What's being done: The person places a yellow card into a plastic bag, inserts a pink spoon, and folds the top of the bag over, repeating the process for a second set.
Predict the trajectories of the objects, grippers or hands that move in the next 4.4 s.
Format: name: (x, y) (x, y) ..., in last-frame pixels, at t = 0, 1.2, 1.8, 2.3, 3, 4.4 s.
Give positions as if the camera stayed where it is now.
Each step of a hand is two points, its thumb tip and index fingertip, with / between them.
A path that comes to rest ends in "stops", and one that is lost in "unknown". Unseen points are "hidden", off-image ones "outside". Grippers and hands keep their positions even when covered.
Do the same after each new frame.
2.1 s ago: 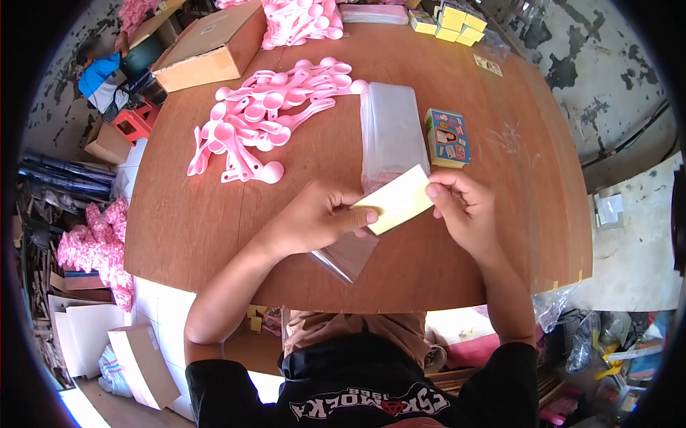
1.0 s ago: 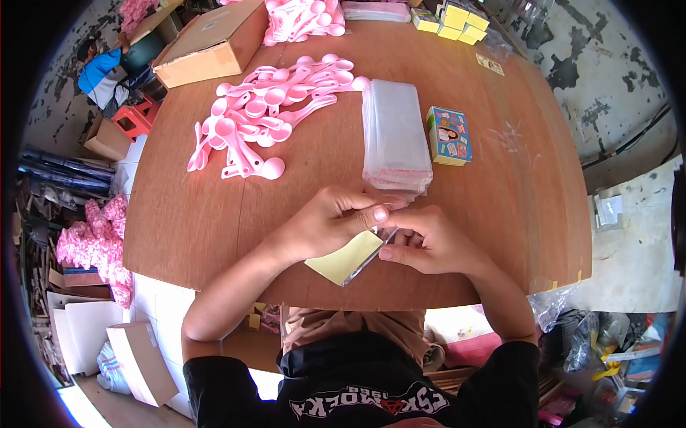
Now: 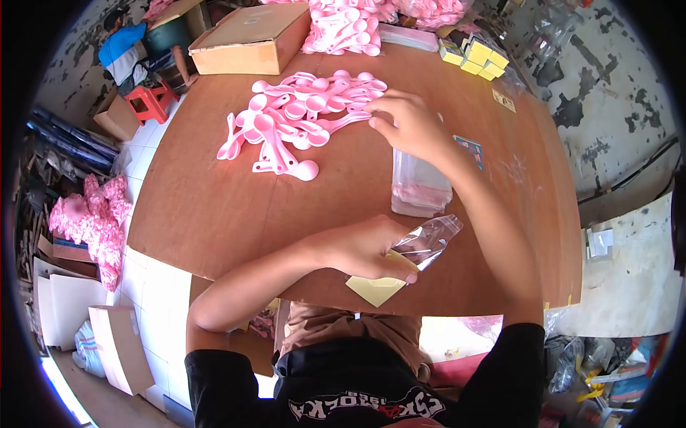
yellow card: (378, 284) (383, 264) stops
clear plastic bag: (408, 257) (401, 232) (399, 243) (394, 249) (401, 246) (399, 244)
pink plastic spoon: hidden (471, 118) (435, 211) (412, 220) (412, 229) (401, 237)
left hand: (415, 277)/(424, 260) (416, 246)/(414, 232) (417, 248)/(418, 226) (415, 205)/(403, 226) (417, 210)/(412, 224) (415, 217)/(427, 204)
right hand: (375, 117)/(370, 106) (506, 137)/(493, 131) (463, 192)/(459, 190) (429, 193)/(433, 184) (433, 207)/(429, 205) (431, 196)/(436, 191)

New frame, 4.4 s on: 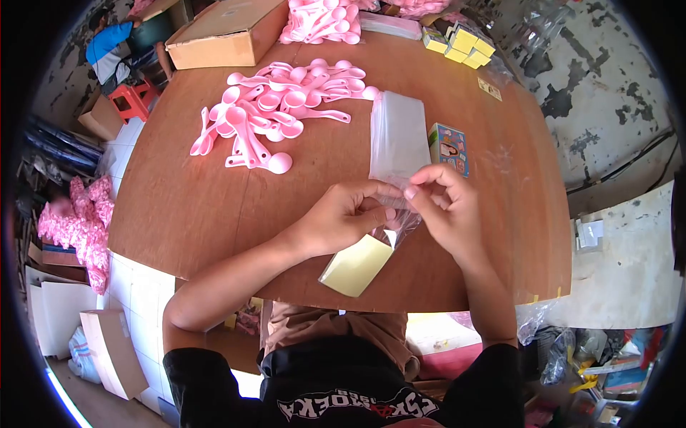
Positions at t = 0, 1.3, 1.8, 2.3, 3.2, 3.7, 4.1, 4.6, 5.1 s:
yellow card: (357, 265) (353, 276) (354, 284) (356, 284) (381, 242) (389, 235) (388, 235) (392, 244) (388, 243)
clear plastic bag: (375, 239) (381, 252) (371, 264) (374, 265) (393, 215) (397, 206) (394, 219) (396, 231) (393, 230)
pink plastic spoon: (377, 231) hidden hidden hidden hidden (382, 204) stops
left hand: (392, 210)/(405, 196) (387, 223)/(407, 204) (379, 231)/(390, 216) (381, 237)/(395, 223) (384, 195)/(392, 184) (390, 190)/(398, 184) (381, 182)/(391, 179) (372, 190)/(391, 195) (368, 191)/(383, 199)
right hand: (409, 187)/(414, 182) (433, 199)/(437, 198) (402, 209)/(408, 206) (410, 216)/(418, 216) (457, 161)/(454, 139) (414, 198)/(415, 196) (420, 191)/(422, 188) (427, 200)/(419, 198) (426, 206)/(415, 203)

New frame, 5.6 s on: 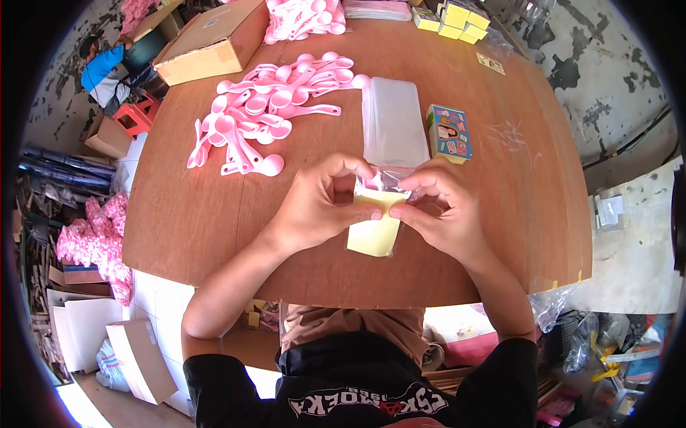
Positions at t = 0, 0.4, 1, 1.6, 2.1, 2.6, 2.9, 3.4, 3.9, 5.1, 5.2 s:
yellow card: (376, 224) (335, 296) hidden hidden hidden hidden hidden hidden hidden hidden hidden
clear plastic bag: (379, 212) (353, 279) hidden hidden hidden hidden hidden hidden hidden hidden hidden
pink plastic spoon: (370, 184) (348, 242) hidden hidden hidden hidden hidden hidden hidden hidden hidden
yellow card: (450, 131) (450, 131) (450, 131) (450, 131) (450, 131) (450, 131) (450, 131) (450, 131) (462, 124) (388, 203) (383, 207)
clear plastic bag: hidden hidden (396, 128) (396, 128) (396, 128) (394, 137) (379, 189) (333, 136) (356, 168) (389, 201) (389, 200)
left hand: (376, 211)/(371, 179) (338, 269)/(354, 236) (290, 338)/(284, 319) (378, 200)/(385, 184) (371, 194)/(377, 165) (378, 198)/(390, 158) (367, 196)/(368, 190) (337, 149)/(336, 138) (348, 166)/(355, 168) (399, 204)/(398, 196) (402, 201)/(402, 189)
right hand: (394, 204)/(402, 181) (442, 161)/(444, 151) (399, 192)/(402, 162) (403, 186)/(408, 161) (394, 193)/(405, 159) (425, 175)/(416, 151) (413, 200)/(410, 177) (462, 153)/(462, 140) (476, 136)/(479, 134) (423, 184)/(421, 177) (420, 188)/(418, 182)

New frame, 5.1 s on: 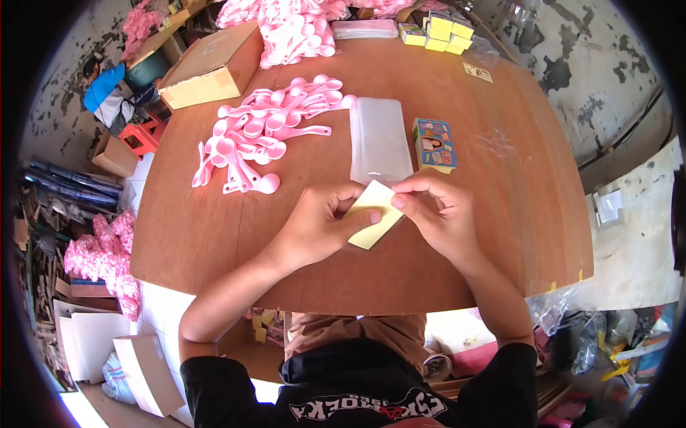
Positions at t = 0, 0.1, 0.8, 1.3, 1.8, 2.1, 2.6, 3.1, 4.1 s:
yellow card: (373, 214) (369, 218) (358, 229) (364, 213) (368, 208) (369, 207) (371, 205) (361, 223) (345, 260)
clear plastic bag: (374, 212) (373, 210) (368, 214) (371, 204) (379, 197) (379, 196) (381, 195) (376, 207) (363, 235)
left hand: (379, 213)/(380, 206) (380, 210)/(383, 200) (361, 297)/(348, 261) outside outside unknown
right hand: (399, 193)/(398, 187) (396, 197)/(394, 192) (388, 208)/(378, 198) (393, 196)/(386, 187) (399, 188)/(392, 180) (401, 188)/(392, 179) (404, 187)/(395, 177) (383, 213)/(374, 206) (317, 131)/(323, 127)

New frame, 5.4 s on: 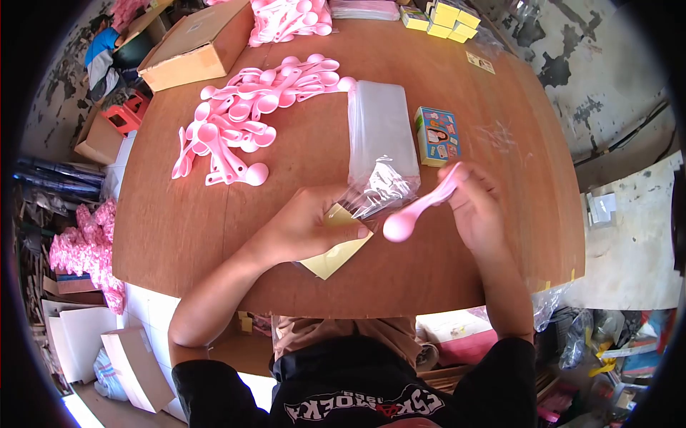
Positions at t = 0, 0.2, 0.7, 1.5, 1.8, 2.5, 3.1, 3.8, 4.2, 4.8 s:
yellow card: (336, 246) (335, 249) (338, 251) (335, 279) (343, 282) (338, 283) (526, 80) (350, 288) (344, 295) (346, 304)
clear plastic bag: (359, 214) (356, 224) (360, 226) (354, 248) (358, 258) (356, 257) (538, 45) (364, 253) (360, 269) (361, 285)
pink plastic spoon: (422, 203) (436, 175) (418, 184) (387, 214) (388, 222) (374, 231) (533, 44) (359, 254) (365, 258) (373, 270)
left hand: (366, 230)/(369, 208) (365, 236)/(368, 215) (366, 239)/(372, 212) (375, 253)/(387, 195) (376, 227)/(386, 220) (368, 219)/(378, 169) (354, 211)/(367, 171) (366, 213)/(381, 184) (370, 226)/(382, 209) (369, 249)/(385, 229)
right hand: (459, 169)/(441, 169) (483, 158)/(463, 152) (465, 158)/(447, 159) (423, 185)/(409, 189) (415, 194)/(410, 194) (404, 212)/(389, 189) (576, 21)/(574, 5) (403, 187)/(403, 170) (383, 214)/(388, 208) (393, 220)/(398, 221)

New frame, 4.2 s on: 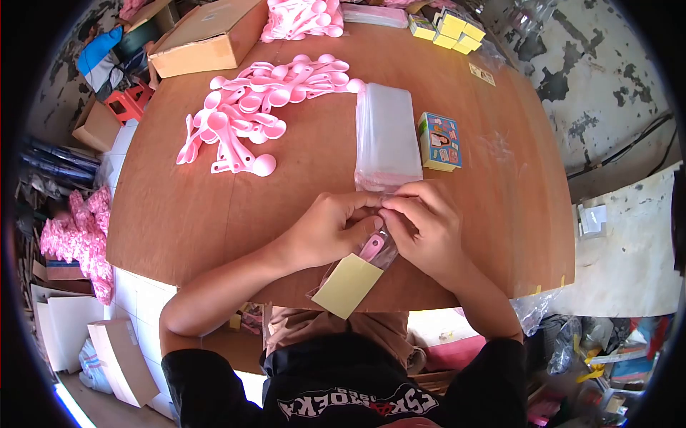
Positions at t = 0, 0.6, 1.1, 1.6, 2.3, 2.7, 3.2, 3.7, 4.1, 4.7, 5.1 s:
yellow card: (347, 286) (349, 294) (368, 269) (364, 244) (378, 234) (371, 236) (374, 239) (369, 240) (367, 236) (373, 231) (375, 236)
clear plastic bag: (364, 260) (365, 276) (385, 233) (377, 209) (380, 215) (375, 216) (379, 224) (373, 225) (372, 223) (379, 211) (376, 216)
pink plastic spoon: (371, 249) (378, 260) (385, 236) (377, 210) (386, 201) (384, 201) (385, 204) (379, 209) (380, 203) (386, 198) (379, 200)
left hand: (375, 219)/(387, 204) (374, 241)/(390, 223) (368, 216)/(385, 188) (356, 190)/(361, 158) (358, 184)/(363, 171) (355, 183)/(363, 177) (346, 191)/(365, 189) (340, 190)/(359, 189) (361, 196)/(361, 188) (368, 209)/(372, 170) (379, 226)/(383, 203)
right hand: (389, 208)/(394, 202) (397, 215)/(403, 215) (531, 189)/(518, 182) (504, 122)/(507, 115) (403, 189)/(399, 184) (406, 189)/(402, 182) (412, 195)/(400, 196) (407, 204)/(396, 200) (387, 210)/(394, 199) (387, 207)/(392, 198) (392, 213)/(389, 209)

